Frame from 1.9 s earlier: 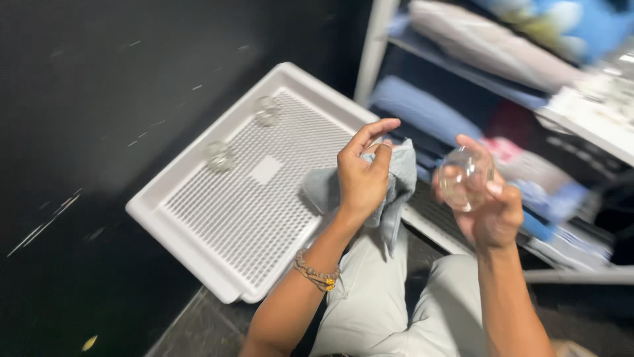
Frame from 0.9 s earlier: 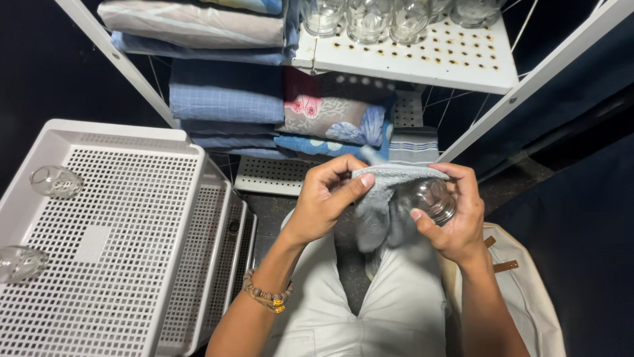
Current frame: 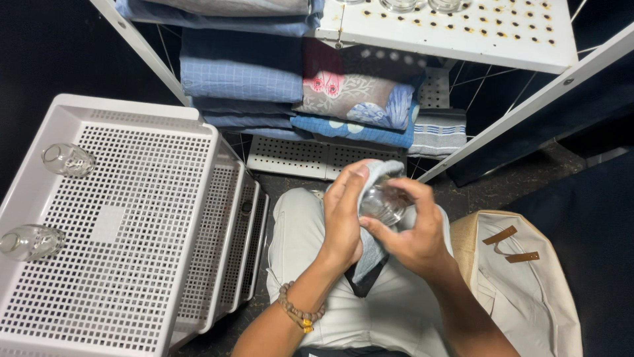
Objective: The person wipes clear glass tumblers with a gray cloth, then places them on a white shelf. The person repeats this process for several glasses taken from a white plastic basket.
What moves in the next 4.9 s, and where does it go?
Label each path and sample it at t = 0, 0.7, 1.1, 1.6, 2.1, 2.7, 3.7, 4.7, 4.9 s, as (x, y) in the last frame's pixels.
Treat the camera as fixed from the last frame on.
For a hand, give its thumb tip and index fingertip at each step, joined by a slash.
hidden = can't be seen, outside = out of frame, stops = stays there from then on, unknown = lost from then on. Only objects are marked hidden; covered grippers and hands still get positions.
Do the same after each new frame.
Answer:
clear glass tumbler: (384, 203) hidden hidden hidden hidden (417, 201) hidden (417, 218) (423, 217)
gray cloth: (376, 213) (368, 199) (398, 238) (378, 202) (390, 243) (393, 225) (376, 225) (385, 227) (393, 225)
left hand: (363, 172)/(375, 163) (411, 254)/(414, 240) (369, 214)/(371, 183) (327, 218)/(331, 233) (386, 211)/(386, 192) (382, 167)/(392, 180) (359, 195)/(369, 187) (374, 192)/(386, 194) (382, 192)/(392, 188)
right hand: (364, 220)/(397, 179) (381, 221)/(396, 194) (407, 228)/(421, 210) (415, 220)/(445, 202) (390, 249)/(410, 208) (410, 201)/(413, 168) (404, 217)/(396, 180) (416, 216)/(408, 184) (422, 217)/(416, 184)

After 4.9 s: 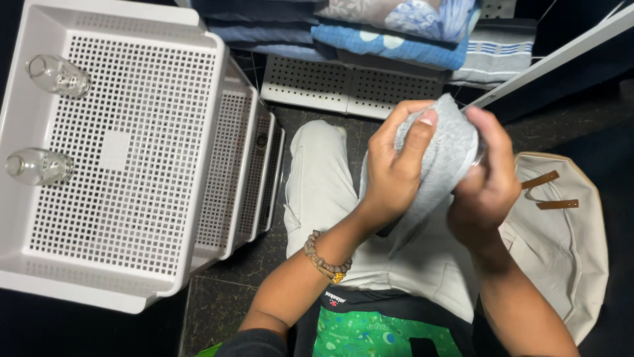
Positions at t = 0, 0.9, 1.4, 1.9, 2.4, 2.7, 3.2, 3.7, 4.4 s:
clear glass tumbler: (475, 151) (489, 146) (497, 143) (490, 147) (499, 157) (502, 139) (458, 143) (469, 148) hidden
gray cloth: (436, 159) (444, 156) (447, 165) (447, 171) (453, 175) (439, 179) (422, 178) (441, 171) (451, 177)
left hand: (428, 117)/(439, 112) (481, 136)/(435, 64) (424, 121)/(441, 86) (468, 116)/(473, 92) (464, 132)/(473, 100) (459, 100)/(475, 125) (417, 110)/(445, 116) (436, 112)/(462, 109) (438, 94)/(461, 78)
right hand: (473, 150)/(470, 110) (486, 148)/(491, 99) (490, 149)/(531, 88) (498, 161)/(514, 107) (498, 168)/(527, 107) (526, 167)/(551, 103) (464, 163)/(492, 114) (467, 164)/(480, 123) (458, 153)/(451, 138)

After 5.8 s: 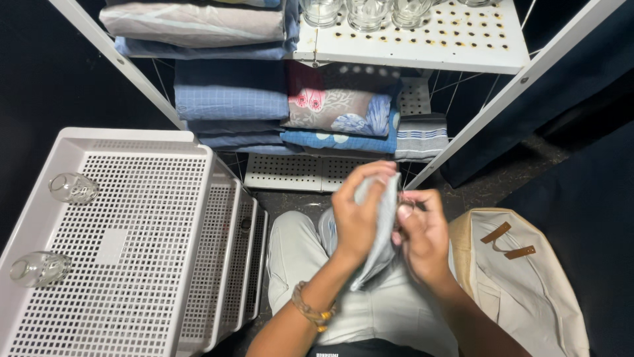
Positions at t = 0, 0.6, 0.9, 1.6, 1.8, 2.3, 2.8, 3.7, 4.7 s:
clear glass tumbler: (401, 201) (385, 192) (409, 204) (405, 195) (404, 193) (412, 182) hidden hidden (414, 207)
gray cloth: (379, 226) (364, 220) (378, 217) (394, 223) (377, 222) (395, 210) (396, 228) (399, 224) (385, 228)
left hand: (384, 177)/(396, 177) (365, 165)/(390, 173) (402, 186)/(394, 172) (390, 170)/(399, 160) (380, 159)/(395, 168) (384, 150)/(396, 143) (410, 182)/(408, 163) (413, 194)/(404, 161) (395, 179)/(410, 168)
right hand: (401, 210)/(408, 195) (378, 221)/(401, 199) (408, 201)/(413, 185) (421, 181)/(416, 170) (394, 206)/(420, 178) (413, 199)/(410, 173) (423, 204)/(424, 185) (424, 187)/(404, 166) (405, 220)/(429, 185)

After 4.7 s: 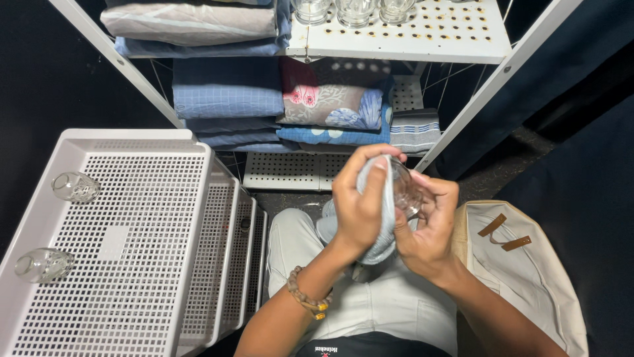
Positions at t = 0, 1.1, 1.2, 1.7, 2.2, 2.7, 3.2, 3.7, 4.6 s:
clear glass tumbler: (404, 191) (400, 194) (387, 200) (410, 214) (398, 225) hidden hidden hidden hidden
gray cloth: (376, 210) (376, 186) (364, 193) (394, 198) (378, 228) (389, 203) (406, 186) (385, 223) (382, 195)
left hand: (384, 163)/(398, 153) (394, 190)/(368, 154) (382, 190)/(368, 165) (384, 200)/(384, 200) (369, 174)/(376, 180) (368, 187)/(380, 187) (394, 160)/(386, 164) (362, 175)/(364, 187) (357, 161)/(367, 174)
right hand: (397, 205)/(419, 171) (388, 198)/(399, 165) (368, 219)/(381, 167) (374, 204)/(412, 173) (357, 238)/(399, 185) (375, 213)/(402, 177) (414, 166)/(408, 150) (398, 186)/(381, 155) (373, 174)/(382, 142)

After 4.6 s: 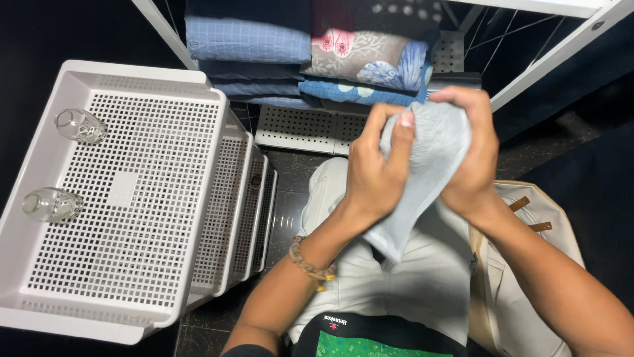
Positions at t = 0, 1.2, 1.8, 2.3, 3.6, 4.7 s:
clear glass tumbler: hidden (457, 178) (432, 176) hidden hidden hidden
gray cloth: (424, 164) (418, 174) (390, 175) (386, 180) (419, 180) (429, 186)
left hand: (401, 121)/(408, 138) (386, 149)/(396, 166) (371, 159)/(382, 176) (396, 199)/(425, 167) (417, 172)/(404, 148) (449, 180)/(442, 149)
right hand: (419, 138)/(432, 101) (423, 157)/(447, 146) (447, 175)/(452, 143) (443, 187)/(429, 155) (432, 178)/(444, 166) (448, 199)/(464, 198)

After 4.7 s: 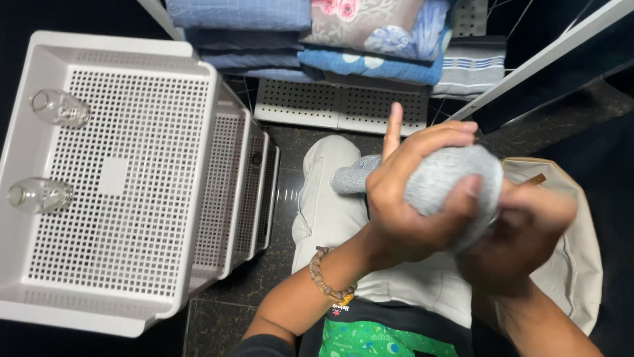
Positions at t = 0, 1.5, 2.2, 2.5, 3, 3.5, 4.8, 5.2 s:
clear glass tumbler: hidden (458, 177) (470, 163) (459, 162) (442, 162) (453, 196) (468, 213) (425, 201)
gray cloth: (448, 186) (413, 170) (419, 166) (431, 177) (399, 190) (412, 215) (442, 203) (415, 186)
left hand: (473, 181)/(465, 141) (413, 156)/(402, 94) (431, 155)/(409, 97) (442, 161)/(431, 122) (370, 114)/(405, 140) (411, 150)/(424, 172) (468, 207)/(460, 189) (419, 202)/(419, 176)
right hand: (465, 192)/(484, 190) (444, 215)/(456, 190) (438, 188)/(461, 186) (484, 161)/(465, 145) (439, 192)/(461, 167) (449, 220)/(480, 195) (449, 228)/(487, 190) (431, 194)/(419, 152)

